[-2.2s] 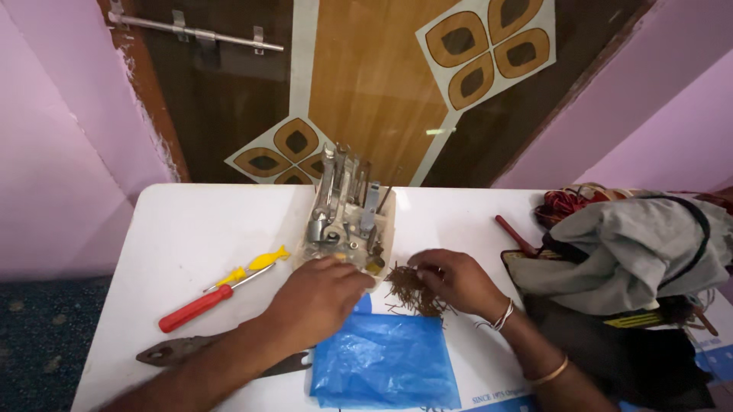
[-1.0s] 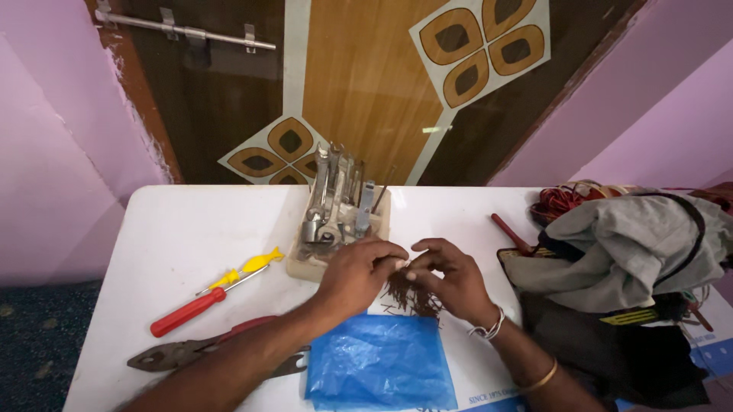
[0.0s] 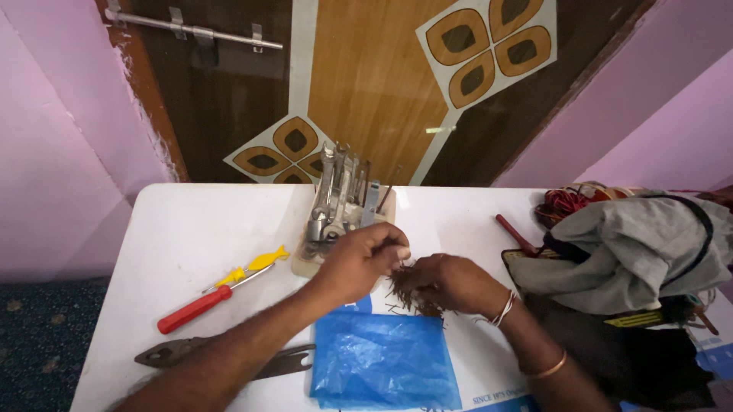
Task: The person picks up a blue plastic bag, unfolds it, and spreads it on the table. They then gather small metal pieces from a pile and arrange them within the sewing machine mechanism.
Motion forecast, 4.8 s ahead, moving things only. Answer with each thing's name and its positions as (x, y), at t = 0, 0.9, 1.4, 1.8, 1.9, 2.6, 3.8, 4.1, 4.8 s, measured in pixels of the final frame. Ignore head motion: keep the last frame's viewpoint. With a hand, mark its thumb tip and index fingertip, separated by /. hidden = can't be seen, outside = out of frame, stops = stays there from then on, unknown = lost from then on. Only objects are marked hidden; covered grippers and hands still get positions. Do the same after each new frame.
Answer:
left hand: (405, 254)/(404, 250) (402, 259)/(404, 246) (403, 261)/(402, 253) (403, 260)/(404, 259) (403, 260)/(404, 260) (399, 253)/(398, 249) (409, 265)/(410, 256) (407, 263)/(404, 247) (400, 273)/(419, 233)
right hand: (420, 297)/(404, 286) (415, 264)/(410, 262) (411, 265)/(405, 263) (410, 269)/(406, 246) (410, 269)/(404, 243) (416, 264)/(410, 256) (419, 264)/(416, 262) (419, 262)/(417, 249) (420, 261)/(415, 249)

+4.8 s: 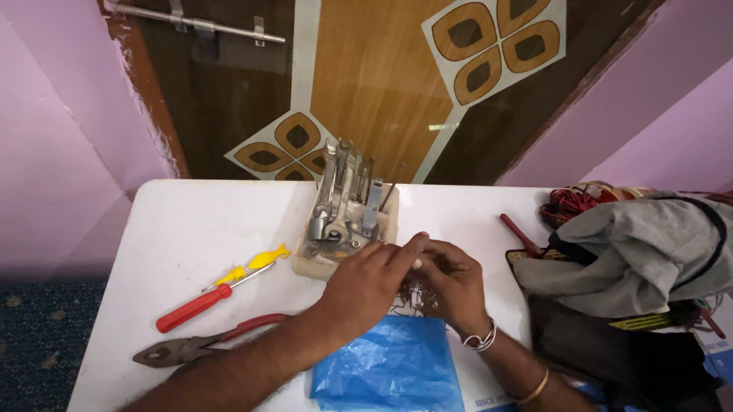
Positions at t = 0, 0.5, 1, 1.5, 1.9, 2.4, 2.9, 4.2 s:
small bunch of rusty nails: (413, 256) (414, 256) (410, 265) hidden hidden hidden (403, 256) (400, 246)
left hand: (400, 273)/(419, 233) (409, 265)/(414, 231) (406, 272)/(421, 244) (370, 228)/(384, 211) (365, 221)/(377, 200) (387, 251)/(390, 239) (397, 258)/(397, 250) (395, 243)/(395, 239)
right hand: (420, 261)/(415, 249) (421, 258)/(415, 249) (421, 266)/(417, 264) (422, 267)/(419, 259) (421, 268)/(422, 266) (421, 259)/(418, 250) (411, 268)/(409, 253) (408, 259)/(406, 250)

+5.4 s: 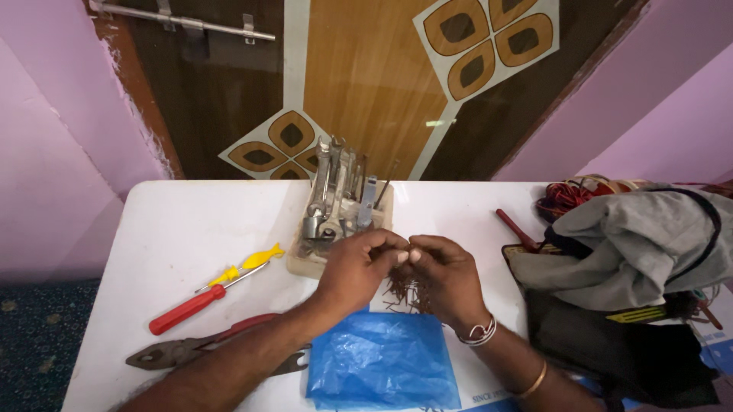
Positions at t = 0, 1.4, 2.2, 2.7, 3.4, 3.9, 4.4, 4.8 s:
small bunch of rusty nails: (408, 250) (381, 201) stops
left hand: (401, 253)/(402, 247) (373, 221)/(378, 200) (368, 206)/(371, 194) (373, 210)/(371, 197) (370, 206)/(370, 195) (372, 210)/(369, 193) (377, 214)/(377, 201) (372, 208)/(373, 198)
right hand: (416, 253)/(410, 242) (392, 195)/(383, 192) (386, 201)/(384, 190) (391, 200)/(388, 193) (393, 202)/(389, 200) (387, 213)/(385, 203) (390, 206)/(388, 198) (383, 208)/(385, 194)

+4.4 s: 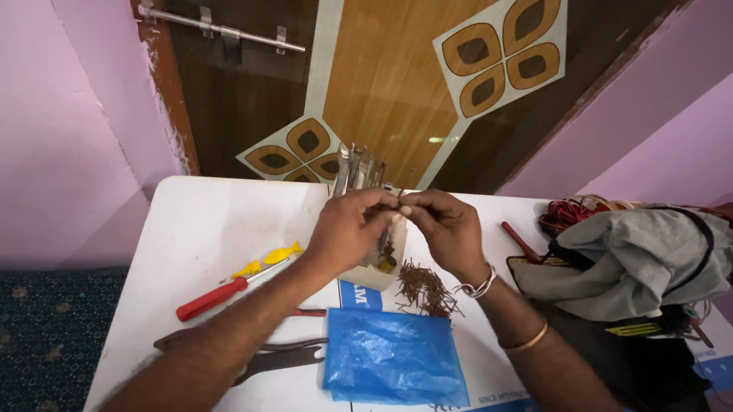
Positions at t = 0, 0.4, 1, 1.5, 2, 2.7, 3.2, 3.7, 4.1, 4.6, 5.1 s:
left hand: (396, 214)/(397, 202) (391, 208)/(392, 199) (391, 213)/(392, 206) (377, 214)/(387, 199) (377, 198)/(381, 179) (380, 199)/(383, 180) (381, 200)/(384, 181) (382, 201)/(384, 184) stops
right hand: (407, 208)/(405, 201) (401, 209)/(403, 196) (401, 209)/(405, 202) (400, 209)/(403, 202) (393, 206)/(395, 202) (392, 211)/(394, 208) (391, 209)/(397, 208) (389, 208)/(395, 205) (394, 208)/(394, 202) (391, 213)/(397, 210) (408, 201)/(407, 197)

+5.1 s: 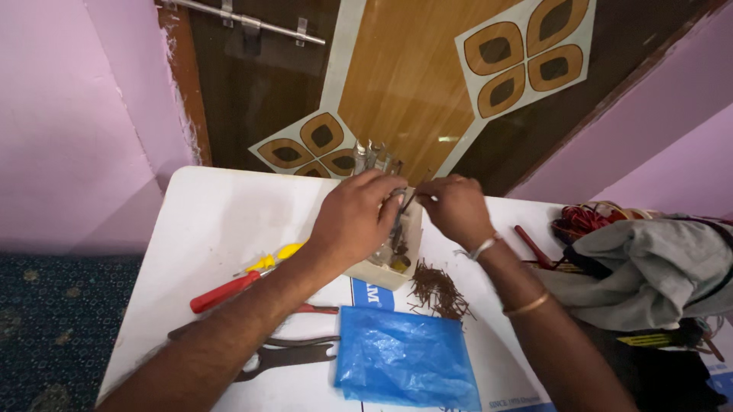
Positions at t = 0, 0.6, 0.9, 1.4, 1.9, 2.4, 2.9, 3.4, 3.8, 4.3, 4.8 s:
small bunch of rusty nails: hidden hidden hidden hidden hidden hidden hidden hidden (440, 260) (425, 245) (429, 248)
left hand: (398, 197)/(401, 184) (396, 197)/(401, 183) (398, 197)/(403, 182) (401, 206)/(407, 191) (408, 232)/(415, 224) (408, 243)/(415, 237) (412, 255)/(415, 246) (413, 256)/(415, 248) (431, 263)/(424, 254) (418, 246)/(426, 239) (424, 250)/(424, 248)
right hand: (420, 199)/(419, 195) (419, 222)/(404, 207) (419, 223)/(405, 209) (449, 275)/(443, 269) (439, 279)/(433, 271) (445, 271)/(443, 270) (450, 268)/(449, 264) (458, 275)/(459, 276) (452, 268)/(451, 259) (445, 272)/(442, 265) (478, 313)/(479, 312)

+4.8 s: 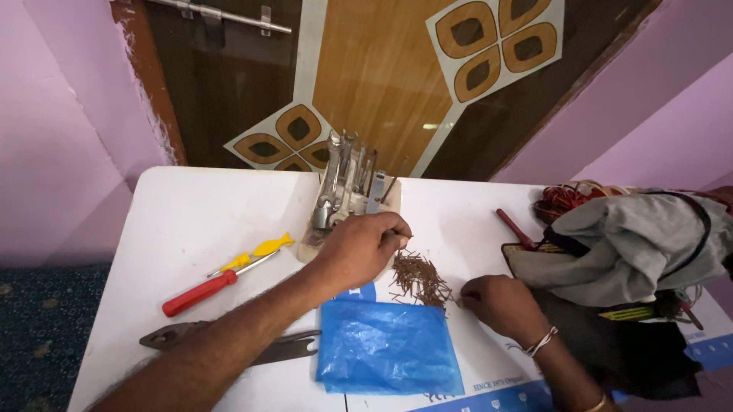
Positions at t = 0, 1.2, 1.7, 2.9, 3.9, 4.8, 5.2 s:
small bunch of rusty nails: (409, 237) (410, 241) (410, 245) (412, 232) (408, 219) (414, 232) (419, 234)
left hand: (404, 239)/(404, 237) (404, 246)/(404, 242) (406, 247)/(407, 240) (410, 241)/(412, 246) (406, 226)/(405, 222) (411, 238)/(411, 234) (414, 237)/(417, 234)
right hand: (464, 299)/(465, 298) (456, 291)/(458, 290) (439, 267)/(435, 259) (419, 242)/(416, 231) (456, 291)/(448, 286) (455, 280)/(450, 267) (426, 247)/(424, 241)

